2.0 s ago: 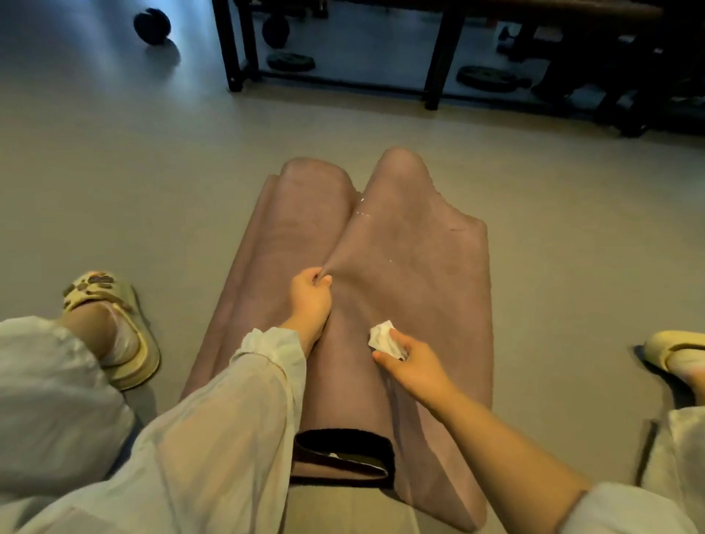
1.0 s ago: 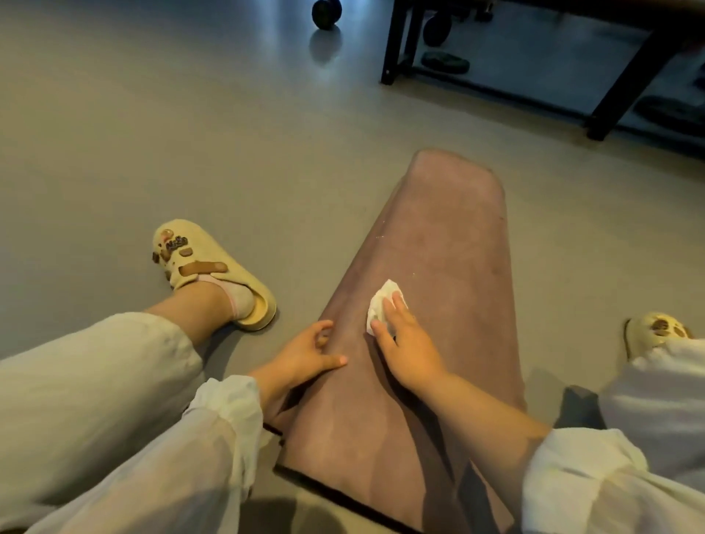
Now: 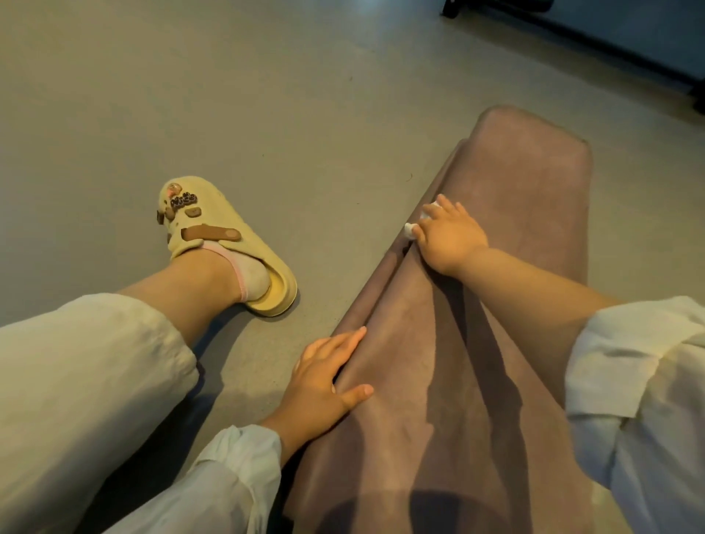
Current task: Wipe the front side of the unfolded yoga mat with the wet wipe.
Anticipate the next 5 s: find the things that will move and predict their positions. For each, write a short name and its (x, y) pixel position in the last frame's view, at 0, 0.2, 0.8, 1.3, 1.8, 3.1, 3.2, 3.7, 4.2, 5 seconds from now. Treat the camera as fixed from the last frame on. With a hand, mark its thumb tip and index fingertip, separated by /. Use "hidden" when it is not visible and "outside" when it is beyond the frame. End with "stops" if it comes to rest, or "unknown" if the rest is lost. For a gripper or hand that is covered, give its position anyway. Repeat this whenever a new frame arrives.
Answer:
mauve yoga mat: (468, 325) (467, 333) (473, 338) (486, 346) (476, 348) (491, 336) stops
white wet wipe: (418, 225) (370, 302) (305, 500) (404, 394) (439, 425) (331, 511) (320, 514) (491, 382) (446, 532) (515, 530)
left hand: (377, 390)/(363, 326) (369, 365)/(344, 313) (365, 368)/(381, 333) (380, 378)/(368, 332) (374, 334)/(377, 297) (294, 518)/(349, 475) (273, 527)/(330, 477) (479, 405)/(483, 355) outside/(448, 488) outside/(517, 479)
right hand: (414, 223)/(413, 223) (369, 295)/(368, 296) outside (423, 435)/(416, 392) (436, 391)/(431, 394) (448, 472)/(446, 426) (475, 465)/(474, 421) (543, 479)/(530, 440) (550, 467)/(526, 437) (561, 476)/(537, 438)

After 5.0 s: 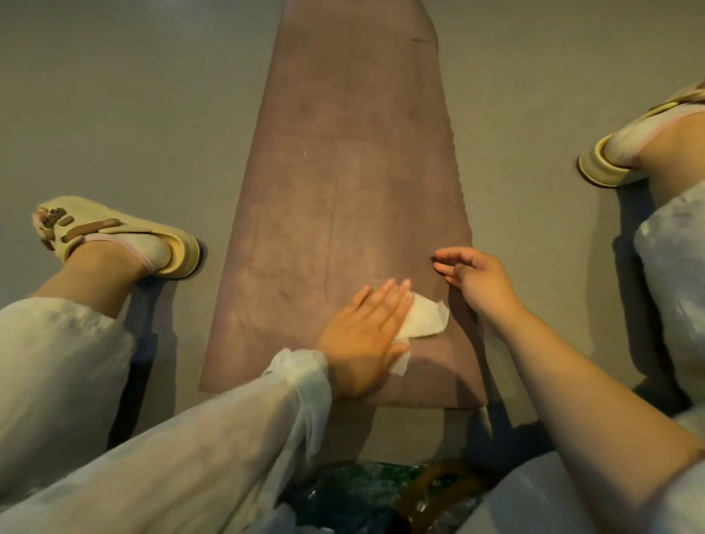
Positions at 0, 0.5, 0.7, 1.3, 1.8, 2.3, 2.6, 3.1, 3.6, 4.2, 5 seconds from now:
mauve yoga mat: (347, 193) (346, 197) (347, 192) (357, 183) (350, 185) (357, 189) (353, 186) (360, 190) (366, 183) (351, 183) (352, 177)
white wet wipe: (416, 323) (477, 400) (480, 346) (396, 191) (395, 261) (288, 166) (294, 213) (282, 152) (271, 90) (384, 269) (390, 120)
left hand: (403, 339)/(408, 288) (447, 411)/(473, 374) (464, 354)/(485, 316) (373, 206)/(372, 165) (391, 299)/(396, 249) (304, 195)/(286, 161) (313, 246)/(288, 210) (311, 173)/(280, 152) (281, 108)/(270, 91) (365, 315)/(383, 269) (393, 147)/(391, 120)
right hand: (460, 272)/(435, 256) (489, 271)/(473, 252) (493, 269)/(481, 245) (455, 268)/(435, 253) (408, 270)/(405, 241) (420, 271)/(412, 245) stops

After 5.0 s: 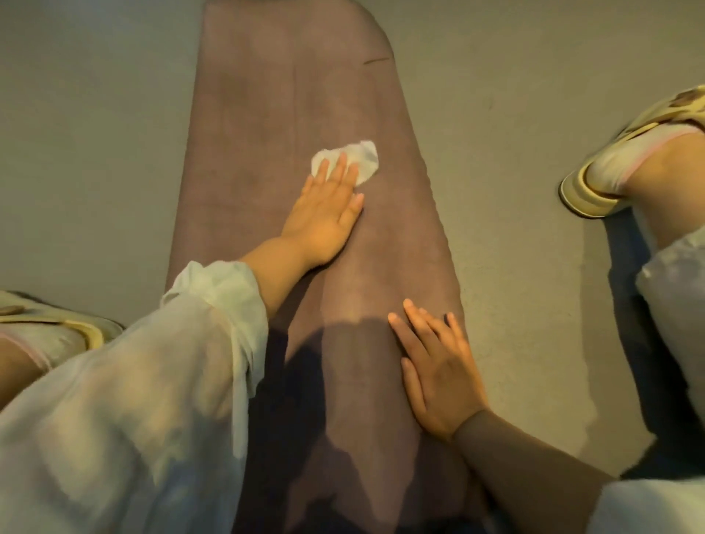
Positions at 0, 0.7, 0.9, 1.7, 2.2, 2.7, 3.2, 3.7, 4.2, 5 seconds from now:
mauve yoga mat: (308, 237) (304, 260) (305, 265) (306, 250) stops
white wet wipe: (347, 161) (411, 362) (412, 363) (366, 226) (377, 228) (373, 278) (361, 279) (357, 247) (366, 213) (403, 190)
left hand: (354, 194)/(348, 159) (415, 397)/(414, 335) (377, 349)/(369, 303) (326, 311)/(324, 284) (328, 308)/(324, 272) (330, 306)/(324, 269) (329, 307)/(323, 267) (326, 312)/(325, 280) (329, 309)/(324, 273) (327, 316)/(323, 281)
right hand: (402, 354)/(393, 312) (486, 336)/(484, 303) (378, 374)/(373, 328) (341, 225)/(355, 178) (363, 239)/(396, 204) (388, 283)/(397, 287) (365, 289)/(382, 288) (336, 277)/(355, 233) (362, 233)/(369, 196) (386, 209)/(398, 186)

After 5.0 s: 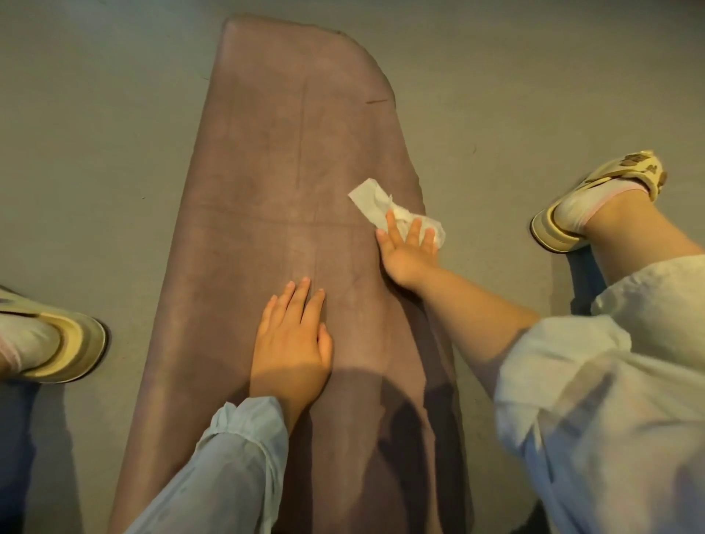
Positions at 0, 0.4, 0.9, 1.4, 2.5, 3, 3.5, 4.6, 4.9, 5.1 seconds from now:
mauve yoga mat: (297, 264) (298, 266) (291, 278) (288, 282) (276, 287) (271, 296) (289, 307) (288, 316) (275, 328) (274, 329)
white wet wipe: (394, 216) (414, 276) outside outside outside outside outside hidden hidden hidden
left hand: (318, 326)/(315, 293) (318, 323)/(316, 289) (318, 328)/(315, 289) (241, 405)/(242, 357) (156, 390)/(161, 348) (71, 382)/(153, 365) (188, 442)/(157, 371) (180, 437)/(177, 437) (175, 423)/(195, 425) (173, 421)/(185, 433)
right hand: (378, 231)/(390, 212) (410, 298)/(423, 268) (382, 515)/(411, 473) (344, 416)/(362, 358) (233, 533)/(221, 455) (109, 464)/(97, 403) outside outside/(239, 464) outside/(233, 451) outside/(237, 469)

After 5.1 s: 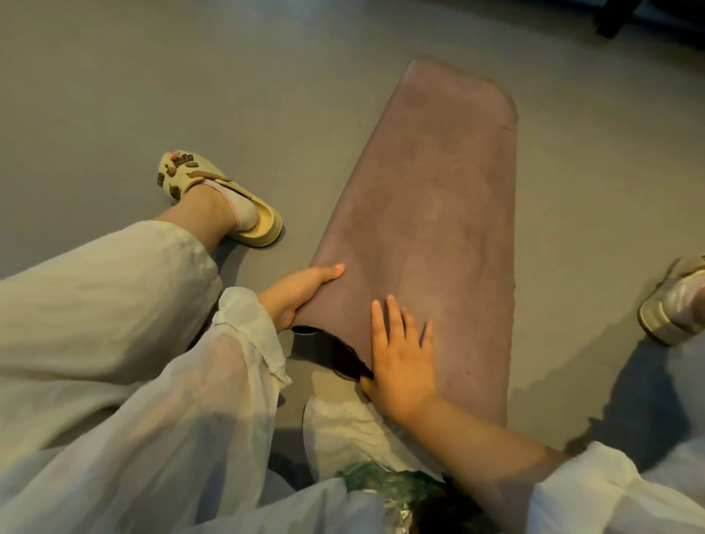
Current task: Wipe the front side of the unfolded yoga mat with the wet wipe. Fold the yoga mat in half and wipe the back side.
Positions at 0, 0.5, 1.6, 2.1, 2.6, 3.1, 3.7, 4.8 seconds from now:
mauve yoga mat: (427, 231) (421, 230) (421, 222) (426, 224) (426, 222) (423, 221) (428, 225) (580, 178)
left hand: (347, 269)/(345, 284) (334, 278)/(325, 289) (326, 409)/(344, 376) (283, 409)/(288, 397) (354, 378)/(354, 330) (346, 337)/(352, 328) (363, 340)/(376, 317) (528, 296)/(582, 191)
right hand: (354, 371)/(387, 300) (370, 374)/(370, 303) (383, 371)/(368, 329) (368, 377)/(364, 326) (377, 357)/(368, 336) (377, 361)/(367, 333) (380, 359)/(384, 301) outside

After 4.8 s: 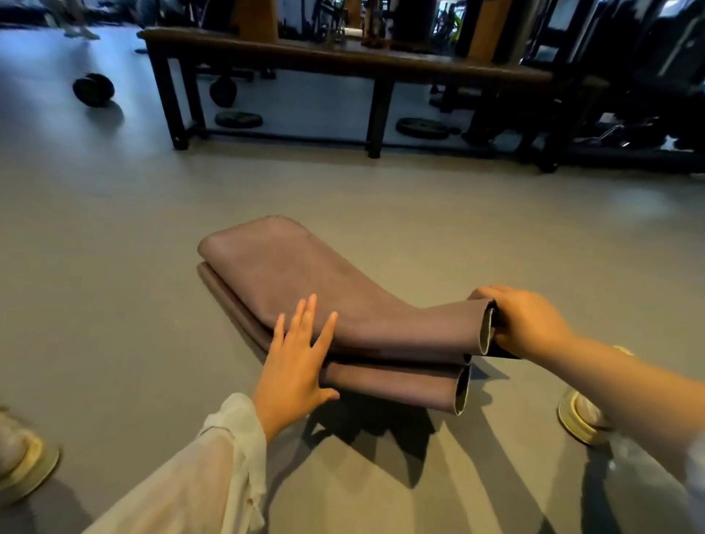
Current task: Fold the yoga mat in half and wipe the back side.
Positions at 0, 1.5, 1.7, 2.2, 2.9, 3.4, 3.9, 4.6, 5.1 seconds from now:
mauve yoga mat: (331, 303) (377, 328) (372, 328) (368, 317) (349, 308) (254, 311) (319, 340) (329, 341) (334, 327)
left hand: (336, 417)/(334, 313) (320, 352)/(349, 337) (322, 358)/(347, 336) (291, 350)/(317, 311) (271, 306)/(277, 300) (167, 366)/(170, 364) (342, 403)/(335, 402) (263, 483)/(276, 412) (162, 485)/(180, 430)
right hand: (478, 332)/(469, 312) (341, 425)/(348, 359) (342, 406)/(337, 352) (365, 383)/(352, 330) (389, 358)/(376, 334) (319, 312)/(293, 293) (434, 344)/(401, 316) (359, 382)/(340, 366) (353, 350)/(341, 342)

